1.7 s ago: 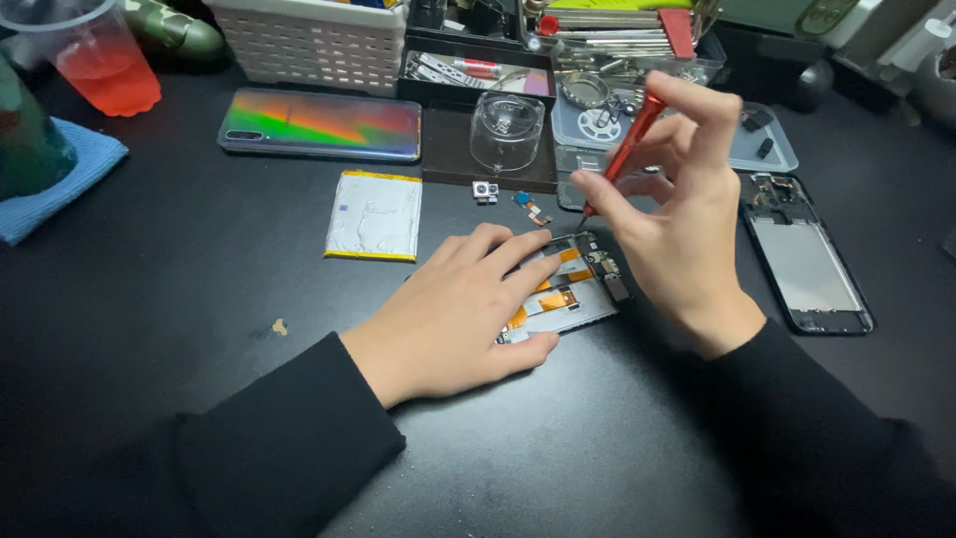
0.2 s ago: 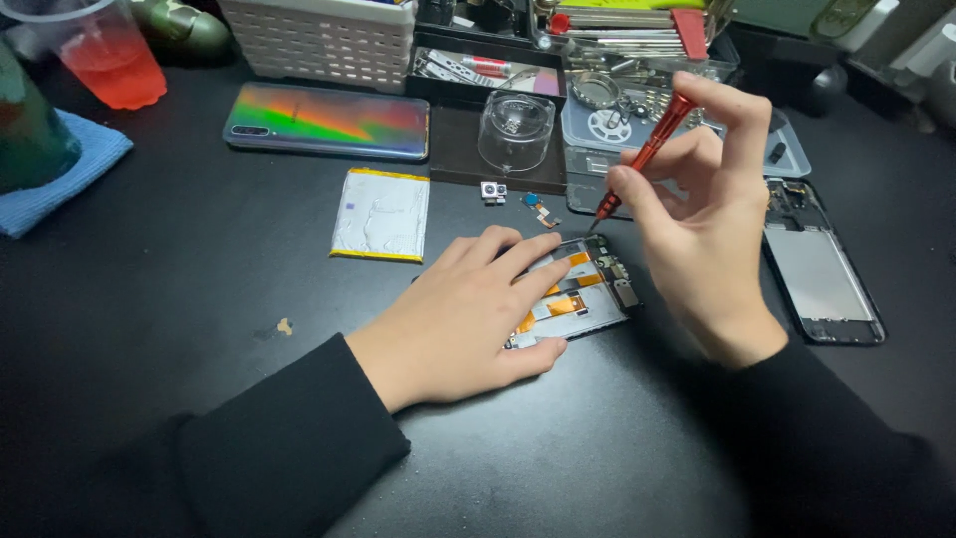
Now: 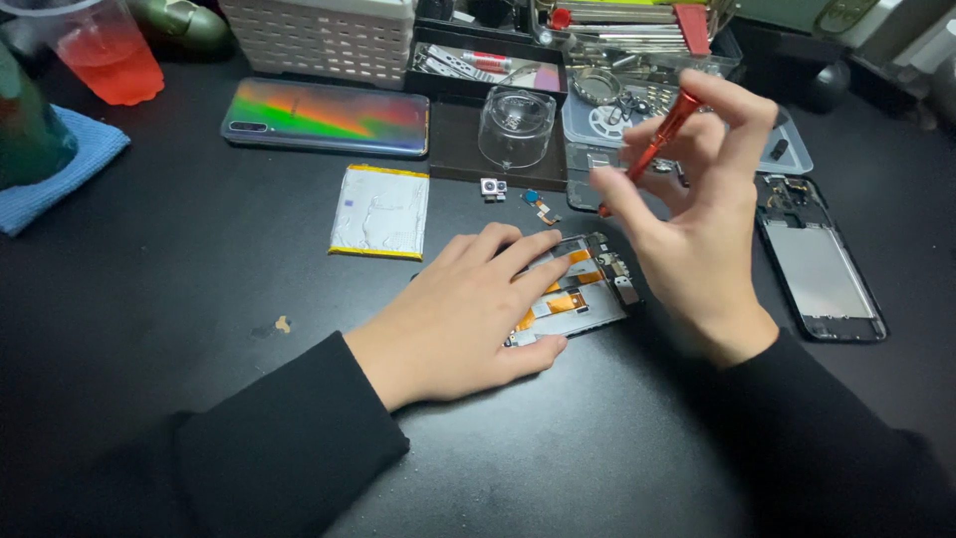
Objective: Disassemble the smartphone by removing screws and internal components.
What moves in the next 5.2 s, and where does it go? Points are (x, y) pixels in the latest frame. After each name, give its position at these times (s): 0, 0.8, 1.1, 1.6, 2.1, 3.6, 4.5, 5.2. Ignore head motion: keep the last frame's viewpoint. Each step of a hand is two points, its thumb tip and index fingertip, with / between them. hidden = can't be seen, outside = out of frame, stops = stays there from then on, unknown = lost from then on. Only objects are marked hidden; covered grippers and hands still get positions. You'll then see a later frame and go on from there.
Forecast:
red precision screwdriver: (648, 154) (649, 152) (650, 154) (651, 158) (657, 158) (661, 161) (629, 219) (626, 199)
right hand: (614, 165)/(685, 89) (630, 180)/(683, 80) (622, 169)/(689, 85) (624, 170)/(690, 87) (640, 173)/(694, 92) (631, 179)/(710, 87) (588, 233)/(583, 237) (581, 234)/(585, 242)

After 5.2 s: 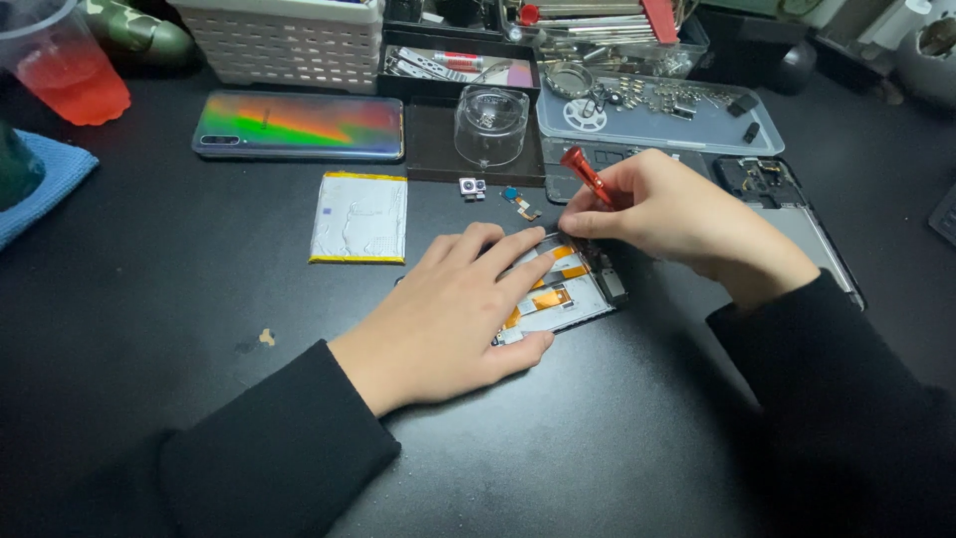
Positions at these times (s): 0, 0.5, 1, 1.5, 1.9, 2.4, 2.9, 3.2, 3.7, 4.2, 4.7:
red precision screwdriver: (600, 188) (599, 193) (605, 192) (686, 165) (671, 149) (644, 174) (627, 177) (620, 183) (675, 161) (651, 202) (594, 238)
black and silver loudspeaker module: (603, 269) (604, 268) (617, 262) (634, 228) (567, 207) (531, 199) (516, 200) (510, 203) (478, 174) (478, 172) (467, 169)
left hand: (551, 339)/(552, 256) (549, 342)/(552, 263) (551, 340)/(554, 261) (557, 355)/(566, 274) (527, 190)/(544, 185) (502, 174)/(509, 193) (478, 178)/(491, 193) (479, 188)/(487, 189) (431, 159)/(439, 172) (436, 158)/(448, 172) (424, 157)/(435, 171)
right hand: (559, 226)/(564, 233) (563, 230)/(579, 234) (575, 225)/(587, 234) (646, 177)/(643, 186) (615, 173)/(606, 187) (584, 223)/(573, 215) (562, 214)/(549, 187) (556, 210)/(544, 184) (620, 173)/(610, 180) (610, 250)/(607, 249) (567, 272)/(566, 263)

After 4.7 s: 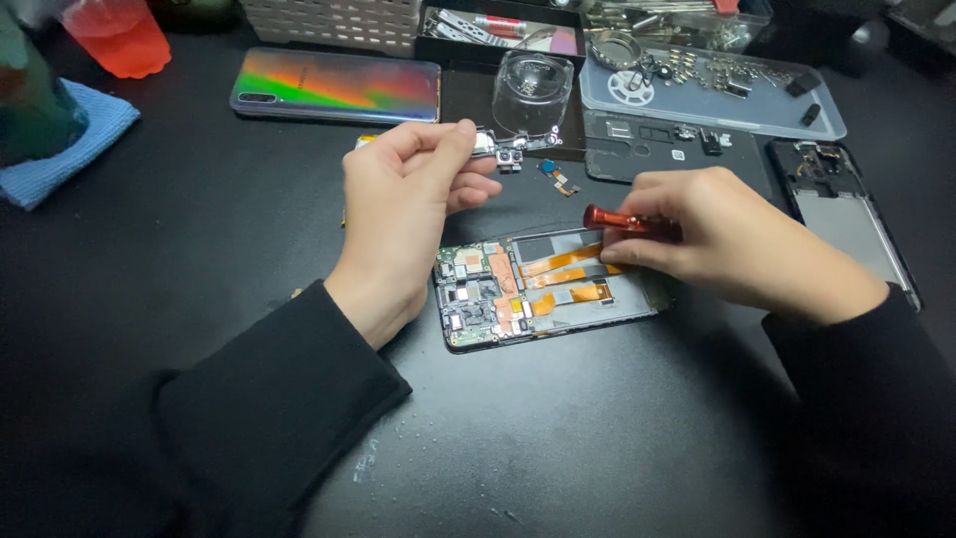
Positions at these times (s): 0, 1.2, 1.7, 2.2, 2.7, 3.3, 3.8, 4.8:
red precision screwdriver: (639, 224) (758, 158) (851, 105) (809, 186) (759, 201) (752, 246) (738, 360) (760, 385)
opened smartphone chassis: (550, 287) (550, 287) (550, 287) (550, 287) (560, 290) (547, 299) (625, 276) (686, 271)
black and silver loudspeaker module: (515, 142) (505, 191) (506, 189) stops
left hand: (470, 128)/(479, 144) (470, 170)/(484, 167) (476, 161)/(487, 174) (615, 352)/(595, 189) (599, 339)/(580, 203) (534, 387)/(539, 256) (615, 338)/(619, 237) (652, 325)/(656, 276)
right hand: (608, 259)/(607, 250) (723, 168)/(736, 183) (897, 40)/(837, 81) (864, 115)/(811, 159) (798, 138)/(803, 150) (821, 212)/(779, 227) (751, 371)/(731, 356) (756, 400)/(737, 384)

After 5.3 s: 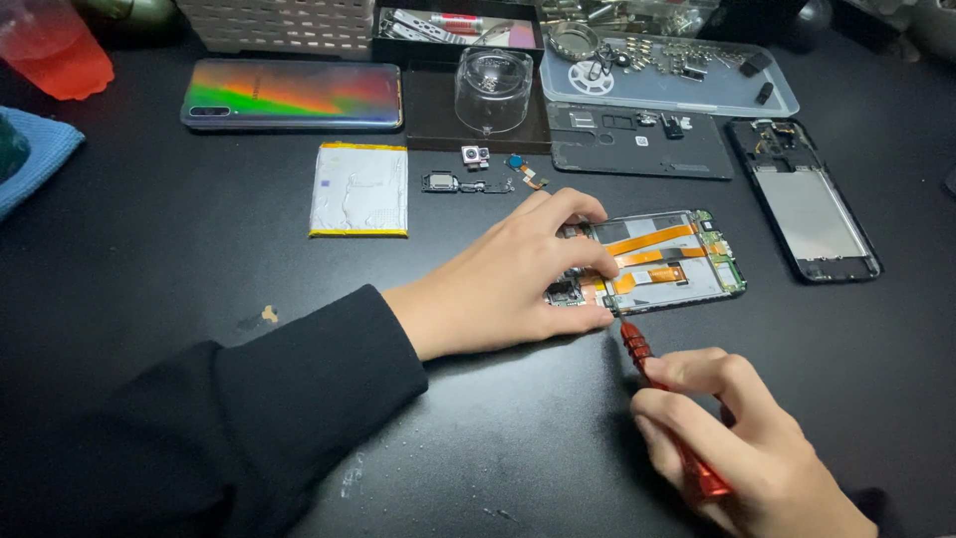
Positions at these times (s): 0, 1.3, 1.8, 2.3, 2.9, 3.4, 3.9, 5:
red precision screwdriver: (663, 398) (794, 363) (693, 358) (661, 375) (685, 362) (802, 295) (780, 311) (765, 311)
left hand: (605, 323)/(613, 280) (639, 318)/(626, 251) (617, 341)/(602, 234) (613, 333)/(599, 242) (605, 287)/(601, 247) (648, 284)/(611, 249) (646, 332)/(621, 238) (648, 329)/(631, 234)
right hand: (649, 422)/(638, 411) (785, 350)/(746, 379) (681, 360)/(656, 334) (655, 390)/(625, 360) (675, 369)/(640, 355) (813, 263)/(762, 295) (772, 289)/(741, 311) (758, 319)/(746, 330)

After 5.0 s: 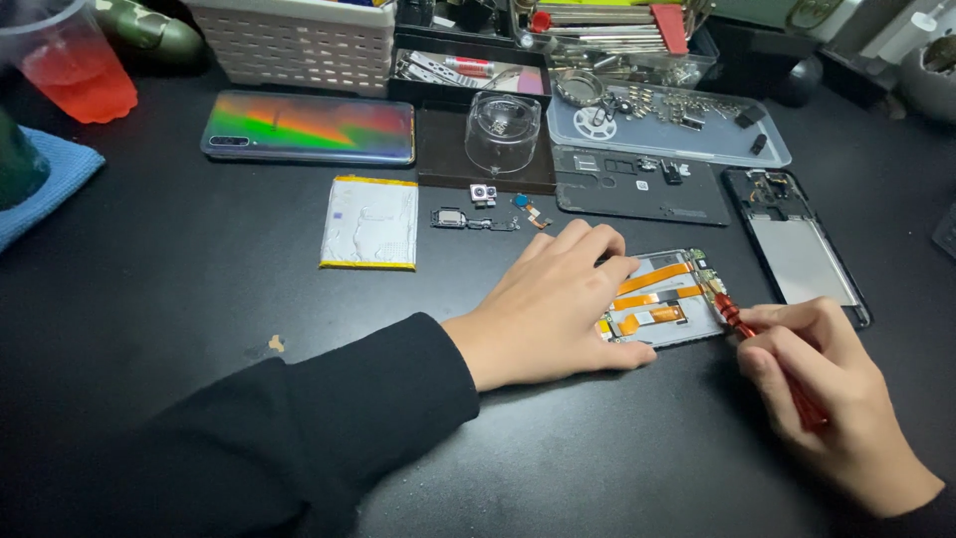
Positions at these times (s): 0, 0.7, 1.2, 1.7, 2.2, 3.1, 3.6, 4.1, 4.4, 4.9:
left hand: (652, 360)/(635, 268) (655, 357)/(629, 282) (656, 355)/(624, 286) (657, 355)/(626, 285) (656, 356)/(624, 288) (656, 355)/(626, 289) (658, 356)/(626, 290) (703, 344)/(693, 260) (695, 343)/(682, 264) (695, 343)/(685, 258)

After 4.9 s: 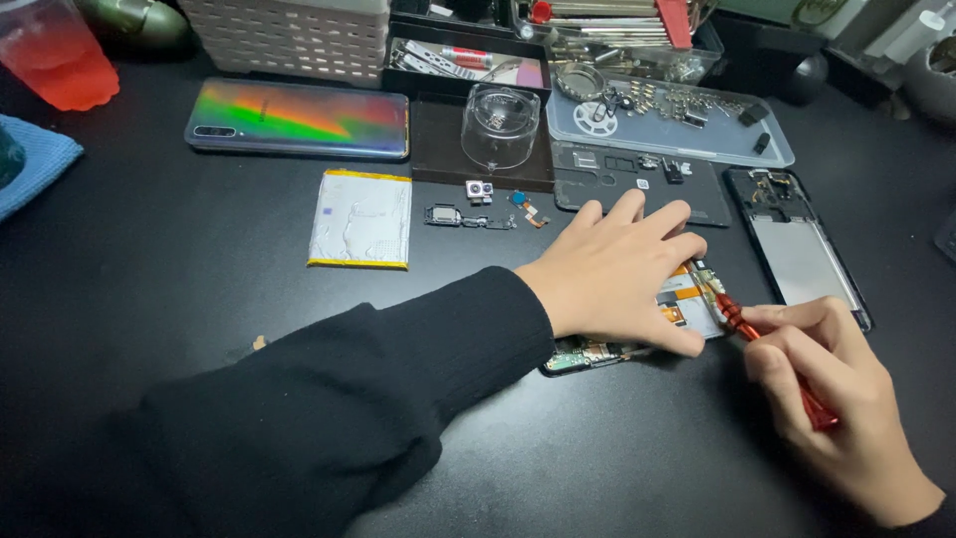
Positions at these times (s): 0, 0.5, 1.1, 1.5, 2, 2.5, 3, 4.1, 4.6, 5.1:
red precision screwdriver: (763, 345) (788, 339) (799, 335) (776, 342) (818, 339) stops
orange ribbon flex cable: (678, 272) (678, 272) (678, 272) (678, 272) (678, 272) (678, 276) (678, 276) (482, 219) (493, 242) (472, 245)
left hand: (699, 350)/(689, 261) (702, 355)/(693, 263) (702, 355)/(693, 263) (704, 353)/(690, 265) (731, 300)/(705, 230) (637, 286)/(626, 259) (613, 274)/(630, 265) (455, 219)/(453, 213) (468, 243)/(469, 238) (659, 375)/(641, 257)
right hand: (760, 349)/(748, 370) (800, 327)/(783, 379) (814, 317)/(801, 379) (777, 340)/(758, 372) (810, 335)/(802, 348) (815, 326)/(807, 346) (820, 324)/(806, 342) (819, 324)/(799, 342) (816, 324)/(797, 334) (805, 334)/(819, 317)

